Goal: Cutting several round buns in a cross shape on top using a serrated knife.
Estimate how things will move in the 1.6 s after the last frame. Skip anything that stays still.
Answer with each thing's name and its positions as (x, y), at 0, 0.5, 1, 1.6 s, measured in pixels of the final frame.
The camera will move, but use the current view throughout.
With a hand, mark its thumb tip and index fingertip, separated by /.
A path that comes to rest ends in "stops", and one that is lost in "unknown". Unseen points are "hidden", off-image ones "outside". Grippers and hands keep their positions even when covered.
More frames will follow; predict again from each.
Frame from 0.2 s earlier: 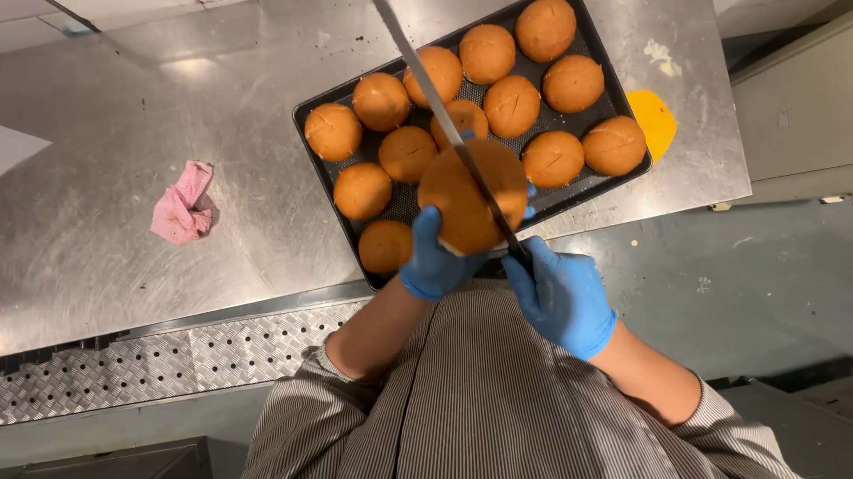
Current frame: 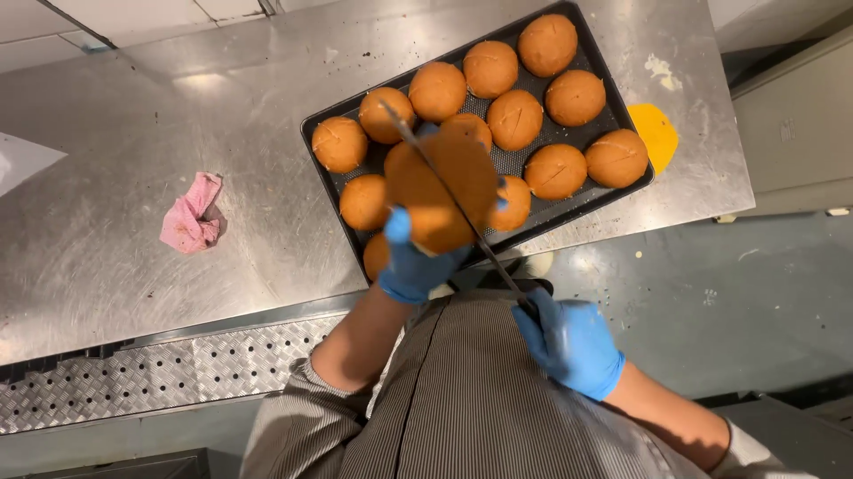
long serrated knife: (469, 222) (474, 215) (481, 197) (469, 218)
round brown bun: (444, 190) (460, 205) (472, 206) (449, 194)
left hand: (401, 210)/(453, 173) (379, 206)/(457, 161) (422, 198)/(466, 162) (395, 185)/(448, 149)
right hand: (516, 312)/(532, 307) (530, 307)/(545, 303) (542, 300)/(559, 298) (521, 304)/(537, 299)

